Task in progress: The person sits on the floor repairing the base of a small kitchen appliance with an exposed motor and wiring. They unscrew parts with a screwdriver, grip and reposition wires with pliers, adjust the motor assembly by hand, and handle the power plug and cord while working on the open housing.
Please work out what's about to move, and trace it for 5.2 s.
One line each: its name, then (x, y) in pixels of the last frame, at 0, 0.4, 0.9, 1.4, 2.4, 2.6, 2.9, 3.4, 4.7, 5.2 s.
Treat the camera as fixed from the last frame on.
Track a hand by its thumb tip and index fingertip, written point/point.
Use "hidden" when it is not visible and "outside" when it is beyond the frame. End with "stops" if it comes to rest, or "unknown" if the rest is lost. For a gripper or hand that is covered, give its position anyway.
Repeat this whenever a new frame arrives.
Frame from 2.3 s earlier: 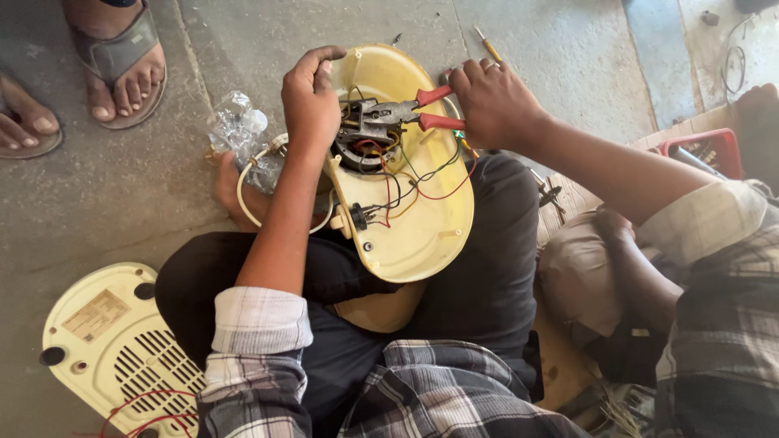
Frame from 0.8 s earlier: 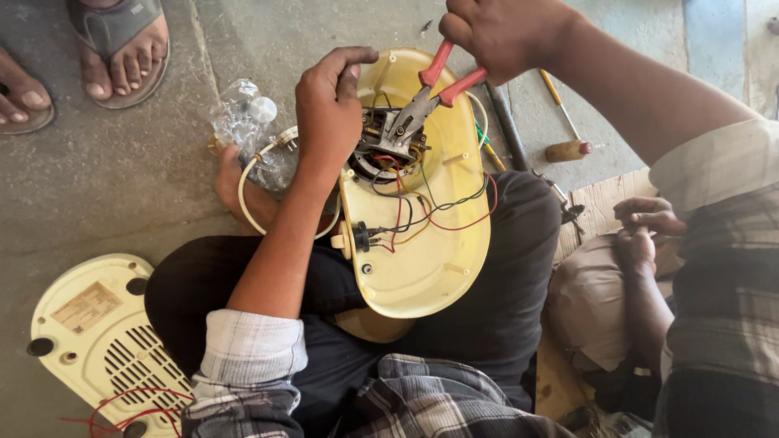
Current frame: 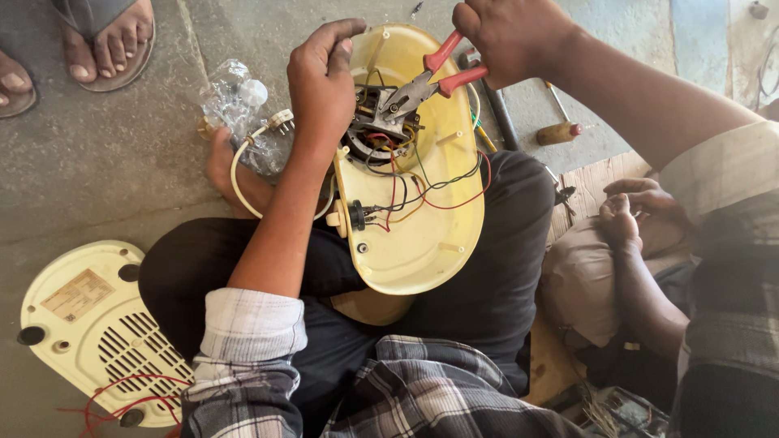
cream appliance housing with motor and cord: (408, 158) (409, 156) (410, 152) (407, 152) (331, 142) (300, 139) (251, 147) (211, 116) stops
red-handled pliers: (428, 82) (433, 83) (436, 84) (438, 91) (474, 46) (462, 91) (460, 98) stops
left hand: (344, 41)/(358, 25) (350, 36)/(362, 23) (353, 32)/(364, 22) (359, 30)/(367, 15) (287, 44)/(273, 50) (252, 44)/(240, 55) (196, 57)/(189, 72) (157, 54)/(149, 77) (161, 66)/(156, 93) (163, 66)/(158, 93)
right hand: (474, 68)/(476, 26) (474, 77)/(484, 30) (473, 84)/(486, 30) (459, 91)/(487, 39) (450, 81)/(447, 68) (439, 100)/(440, 91) (369, 93)/(370, 89) (297, 106)/(288, 103) (294, 113)/(290, 109) (294, 111)/(291, 104)

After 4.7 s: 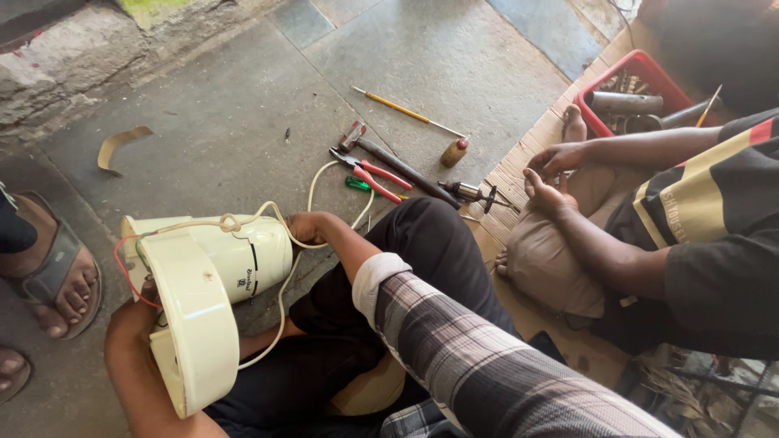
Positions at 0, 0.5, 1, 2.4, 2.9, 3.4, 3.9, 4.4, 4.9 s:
cream appliance housing with motor and cord: (204, 296) (203, 297) (201, 291) (204, 282) (227, 280) (236, 271) (208, 290) (260, 285) (320, 248)
red-handled pliers: (366, 172) (366, 172) (366, 172) (366, 172) (366, 172) (366, 172) (366, 172) (363, 169) (347, 171)
left hand: (146, 280)/(154, 301) (148, 278)/(156, 299) (150, 277)/(157, 298) (151, 265)/(155, 285) (148, 250)/(145, 260) (148, 240)/(143, 257) (128, 259)/(116, 273) (209, 261)/(202, 249) (269, 229)/(259, 216)
right hand: (258, 255)/(257, 252) (258, 254)/(256, 248) (257, 254)/(253, 249) (273, 236)/(270, 230) (361, 170)/(358, 164) (419, 216)/(418, 209) (395, 221)/(396, 217) (361, 196)/(369, 188) (386, 169)/(374, 159)

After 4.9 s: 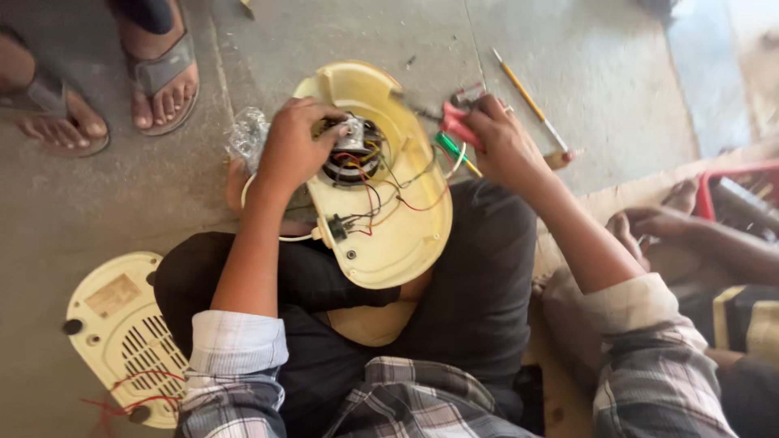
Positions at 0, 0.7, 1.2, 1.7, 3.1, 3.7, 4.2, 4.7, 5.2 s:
cream appliance housing with motor and cord: (375, 174) (406, 167) (407, 167) (411, 166) (365, 182) (351, 184) (372, 179) (390, 177) (400, 176)
red-handled pliers: (447, 118) (400, 114) (404, 112) (410, 105) (506, 142) (486, 160) stops
green-handled screwdriver: hidden hidden hidden hidden hidden hidden (580, 147) (405, 88) (407, 83)
left hand: (343, 132)/(341, 116) (378, 142)/(377, 113) (380, 140)/(378, 113) (375, 56)/(367, 49) (364, 145)/(369, 128) (349, 147)/(352, 128) (369, 141)/(372, 125) (378, 138)/(389, 120) (389, 131)/(396, 117)
right hand: (469, 140)/(464, 124) (462, 115)/(448, 93) (464, 109)/(454, 90) (463, 104)/(461, 72) (514, 153)/(517, 147) (453, 199)/(459, 184) (576, 135)/(575, 116) (419, 75)/(426, 48) (418, 68)/(426, 45)

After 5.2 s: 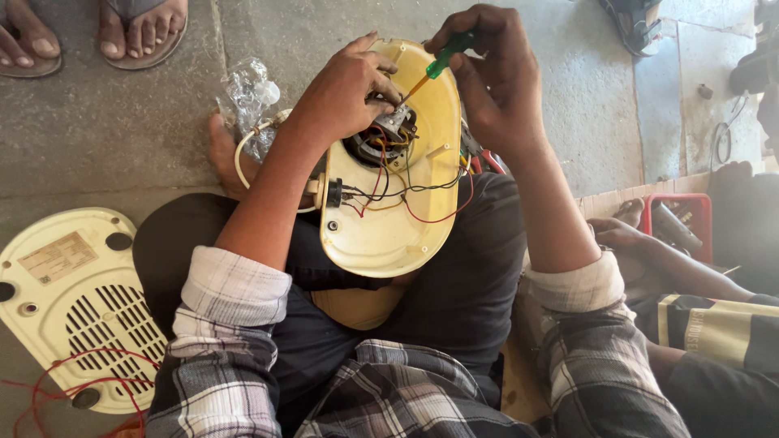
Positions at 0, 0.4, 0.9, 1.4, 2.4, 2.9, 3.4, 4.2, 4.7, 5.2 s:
cream appliance housing with motor and cord: (392, 161) (390, 161) (392, 158) (392, 159) (394, 157) (390, 159) (379, 155) (228, 126) (216, 113) (213, 113)
green-handled screwdriver: (435, 68) (433, 72) (433, 64) (433, 66) (423, 63) (415, 80) hidden hidden hidden hidden
left hand: (386, 113)/(398, 100) (388, 112)/(398, 100) (390, 115)/(396, 100) (394, 122)/(393, 103) (397, 116)/(403, 93) (395, 119)/(399, 97) (368, 90)/(380, 97) (204, 64)/(201, 36) (186, 56)/(181, 40) (185, 60)/(180, 37)
right hand: (448, 56)/(464, 34) (453, 60)/(456, 45) (441, 25)/(446, 35) (443, 66)/(456, 39) (428, 41)/(429, 38) (449, 8)/(455, 45) (498, 84)/(495, 100) (302, 114)/(294, 116) (292, 108)/(283, 104) (291, 110)/(283, 106)

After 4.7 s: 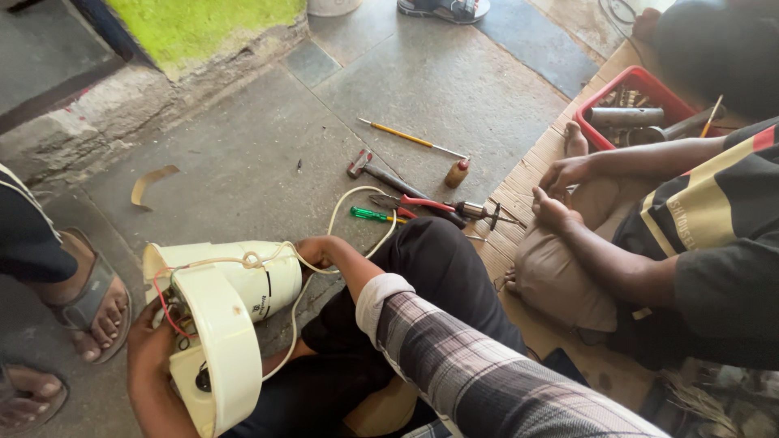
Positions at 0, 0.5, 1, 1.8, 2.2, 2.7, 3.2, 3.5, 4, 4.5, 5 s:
cream appliance housing with motor and cord: (222, 322) (219, 324) (224, 322) (253, 294) (292, 280) (345, 259) (355, 249) (357, 248) (359, 247) (367, 241) (371, 245)
red-handled pliers: (408, 206) (408, 206) (408, 206) (399, 205) (400, 199) (377, 164) (324, 196) (325, 196) (329, 192) (339, 195) (336, 187)
left hand: (177, 300)/(170, 291) (179, 303)/(168, 289) (182, 300)/(171, 284) (195, 288)/(178, 268) (231, 267)/(207, 246) (278, 229)/(259, 212) (306, 228)/(300, 224) (310, 227)/(304, 226) (302, 223)/(296, 219) (261, 191)/(269, 188) (276, 186)/(279, 179)
right hand: (267, 275)/(263, 275) (266, 277)/(263, 277) (269, 281)/(265, 280) (401, 219)/(392, 205) (393, 206)/(405, 190) (430, 160)/(399, 154) (368, 174)/(359, 158) (369, 171)/(360, 156) (363, 168)/(352, 144) (372, 180)/(367, 149) (362, 162)/(341, 137)

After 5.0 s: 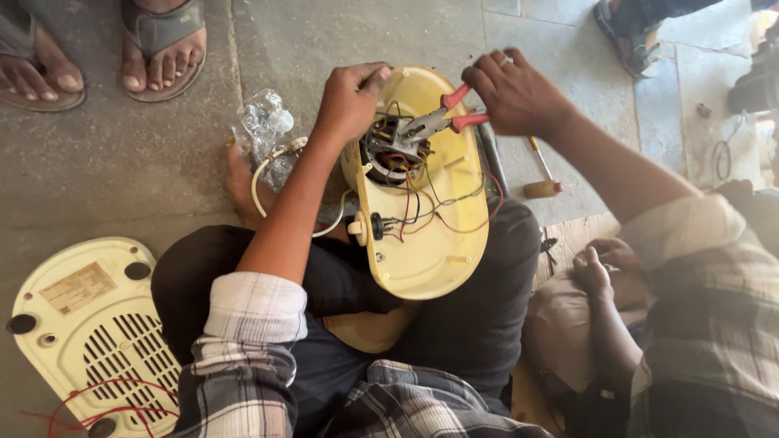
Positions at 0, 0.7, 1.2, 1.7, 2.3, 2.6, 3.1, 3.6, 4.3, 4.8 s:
cream appliance housing with motor and cord: (420, 183) (424, 198) (421, 201) (428, 202) (404, 195) (357, 182) (335, 167) (252, 141) (224, 130) (217, 130)
red-handled pliers: (446, 116) (445, 117) (460, 137) (469, 141) (447, 135) (427, 128) (466, 168) (455, 171) stops
left hand: (392, 67)/(393, 62) (393, 81)/(398, 81) (412, 85)/(413, 91) (423, 86)/(422, 86) (388, 94)/(389, 86) (334, 87)/(338, 78) (302, 78)/(298, 85) (216, 59)/(219, 68) (180, 57)/(183, 69) (176, 66)/(179, 78)
right hand: (467, 110)/(471, 75) (457, 119)/(467, 79) (467, 142)/(491, 100) (475, 151)/(504, 109) (453, 144)/(467, 110) (446, 129)/(448, 104) (438, 172)/(448, 182) (339, 137)/(340, 145) (307, 128)/(308, 134) (301, 136)/(293, 140)

